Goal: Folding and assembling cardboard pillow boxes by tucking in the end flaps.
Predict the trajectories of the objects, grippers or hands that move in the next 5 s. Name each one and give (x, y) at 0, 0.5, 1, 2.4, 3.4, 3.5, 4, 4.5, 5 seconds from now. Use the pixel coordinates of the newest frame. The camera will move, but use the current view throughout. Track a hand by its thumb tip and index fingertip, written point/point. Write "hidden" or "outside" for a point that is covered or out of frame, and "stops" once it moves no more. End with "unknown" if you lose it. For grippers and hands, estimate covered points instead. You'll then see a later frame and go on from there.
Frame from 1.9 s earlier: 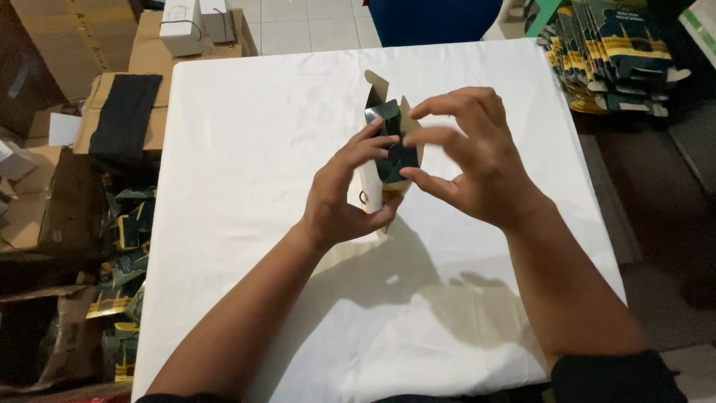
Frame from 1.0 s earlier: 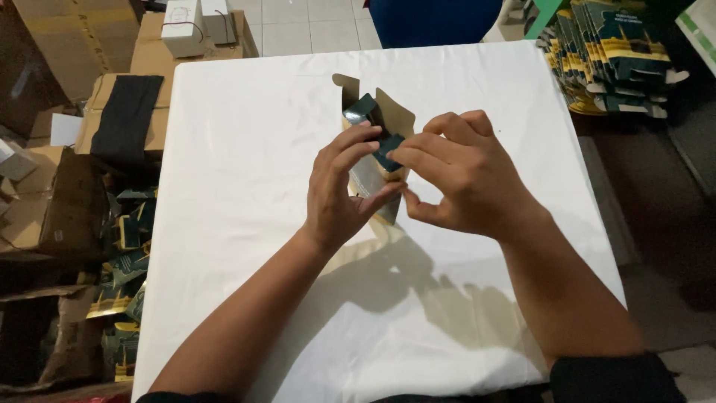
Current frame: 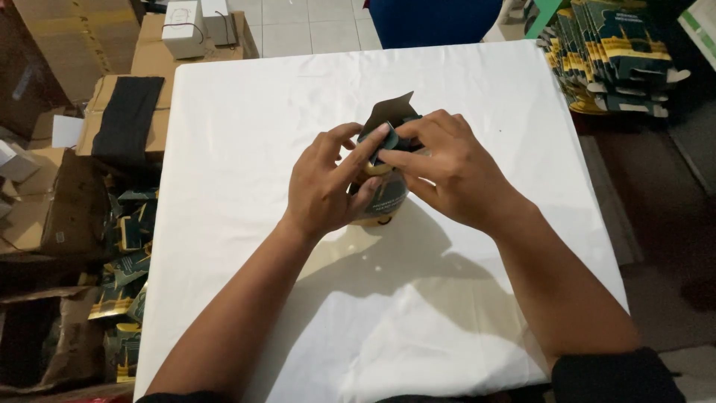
green and gold pillow box: (384, 168) (396, 170) (403, 175) (402, 164) (382, 164) (385, 165) (391, 162) stops
left hand: (378, 170)/(383, 132) (395, 189)/(393, 164) (397, 195)/(390, 176) (376, 181)/(383, 175) (351, 158)/(365, 141) (356, 159)/(369, 143) (393, 166)/(389, 150) (396, 174)/(397, 162) (396, 175)/(394, 161)
right hand: (396, 169)/(383, 155) (403, 160)/(417, 151) (419, 157)/(416, 140) (405, 166)/(398, 140) (436, 145)/(434, 137) (428, 154)/(414, 143) (419, 161)/(405, 134) (418, 154)/(427, 146) (418, 154)/(411, 150)

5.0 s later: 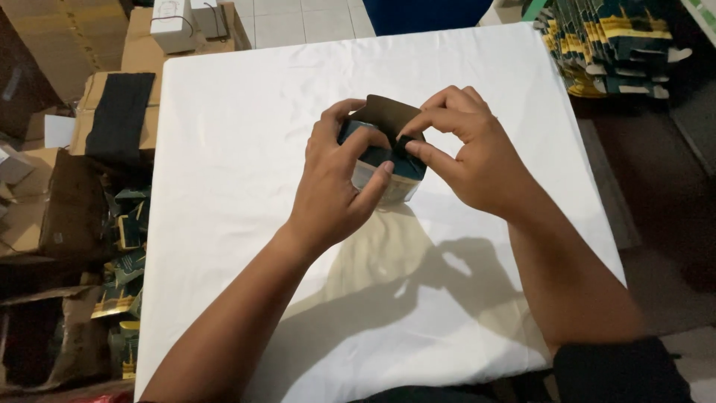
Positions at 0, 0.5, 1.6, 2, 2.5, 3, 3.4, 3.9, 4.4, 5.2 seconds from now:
green and gold pillow box: (384, 157) (378, 159) (376, 151) (380, 146) (367, 141) (381, 167) (402, 182) (393, 170) (392, 167) (383, 152)
left hand: (387, 166)/(384, 151) (383, 174)/(385, 167) (369, 159)/(353, 139) (366, 159)/(345, 112) (400, 178)/(338, 105) (397, 208)/(379, 173) (396, 217)/(407, 191) (391, 203)/(390, 179) (390, 204)/(381, 180) (396, 183)/(375, 161)
right hand: (409, 144)/(402, 139) (400, 156)/(391, 149) (421, 154)/(409, 126) (419, 154)/(418, 96) (390, 152)/(392, 126) (398, 179)/(385, 98) (416, 137)/(406, 132) (385, 171)/(387, 133) (400, 143)/(406, 128) (394, 156)/(378, 130)

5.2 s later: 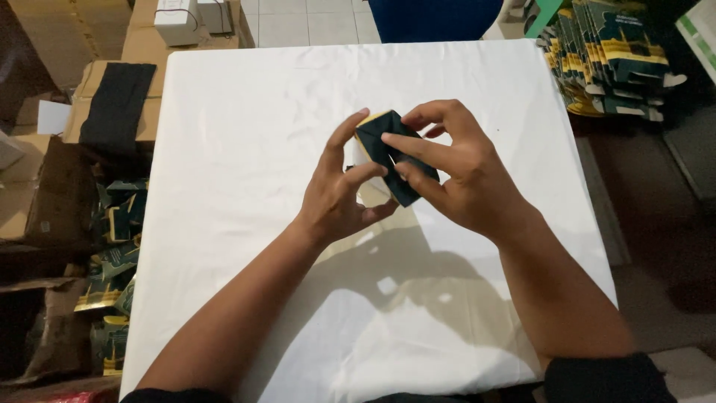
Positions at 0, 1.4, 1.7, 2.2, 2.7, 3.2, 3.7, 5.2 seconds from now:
green and gold pillow box: (390, 158) (384, 146) (394, 147) (386, 147) (393, 143) (378, 100) (391, 149) (379, 169)
left hand: (400, 190)/(382, 166) (406, 185)/(377, 162) (394, 170)/(364, 126) (379, 173)/(342, 117) (374, 173)/(366, 138) (295, 110)/(290, 90) (415, 198)/(346, 108) (402, 191)/(354, 131)
right hand: (402, 163)/(388, 136) (383, 192)/(394, 115) (406, 177)/(399, 117) (402, 176)/(412, 116) (418, 170)/(417, 140) (416, 167)/(432, 68) (394, 161)/(397, 97) (407, 153)/(392, 146)

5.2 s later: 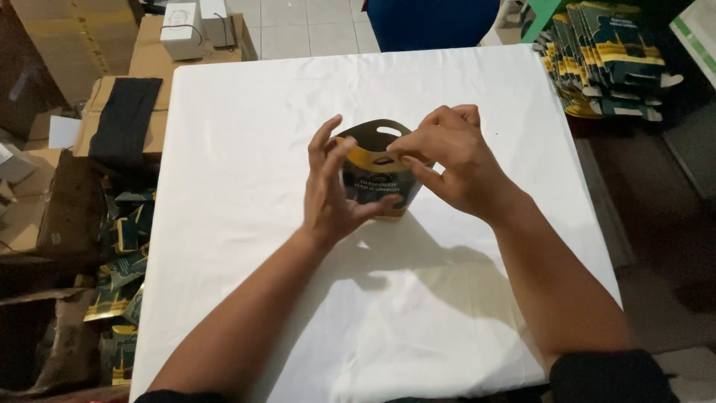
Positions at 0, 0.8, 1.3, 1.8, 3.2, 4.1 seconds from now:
left hand: (400, 195)/(351, 137) (359, 164)/(365, 151) (358, 163)/(343, 154) (359, 164)/(352, 158) (369, 164)/(357, 159) (371, 169)/(375, 161)
right hand: (404, 157)/(389, 151) (394, 172)/(391, 158) (411, 157)/(410, 144) (404, 160)/(399, 146) (397, 159)/(393, 152) (417, 122)/(405, 126)

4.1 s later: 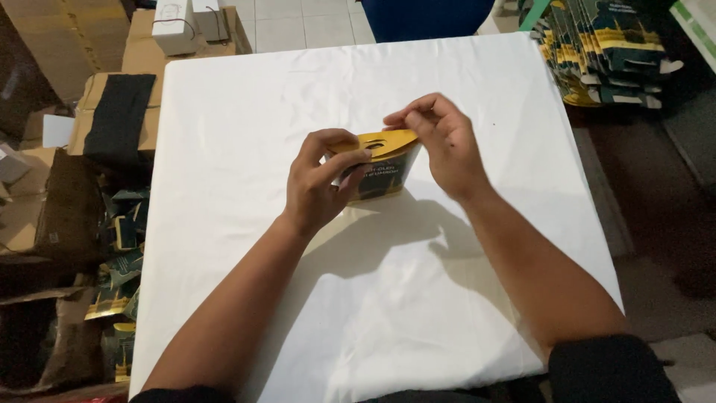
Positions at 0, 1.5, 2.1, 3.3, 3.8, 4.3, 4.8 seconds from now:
green and gold pillow box: (378, 166) (377, 167) (375, 170) (394, 217) (371, 133) (370, 139) (283, 98)
left hand: (364, 163)/(368, 155) (352, 151)/(352, 158) (379, 179)/(362, 166) (390, 177)/(387, 165) (324, 121)/(308, 105) (384, 163)/(372, 140) (258, 121)/(262, 119)
right hand: (410, 114)/(398, 118) (403, 144)/(396, 150) (395, 148)/(387, 145) (445, 103)/(445, 75) (391, 163)/(393, 116) (421, 116)/(386, 123) (453, 126)/(431, 130)

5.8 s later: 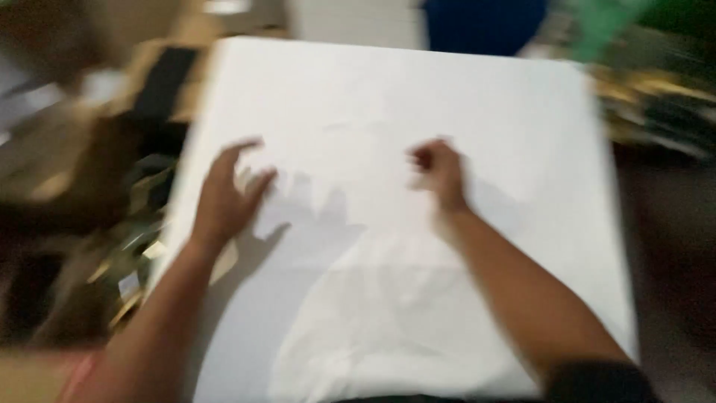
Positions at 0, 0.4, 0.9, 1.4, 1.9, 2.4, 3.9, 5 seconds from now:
green and gold pillow box: (471, 33) (471, 33) (485, 29) (479, 33) (352, 51) (254, 164) (280, 196) (279, 188)
left hand: (270, 174)/(258, 145) (356, 232)/(348, 209) (348, 231)/(341, 216) (346, 229)/(340, 217) (335, 215)/(306, 169) (229, 183)/(234, 172) (268, 217)/(206, 202) (246, 199)/(260, 194)
right hand: (424, 154)/(415, 154) (422, 72)/(422, 71) (473, 59)/(475, 27) (484, 63)/(479, 74) (403, 58)/(405, 45) (332, 143)/(319, 157) (297, 195)/(301, 183) (300, 194)/(301, 176)

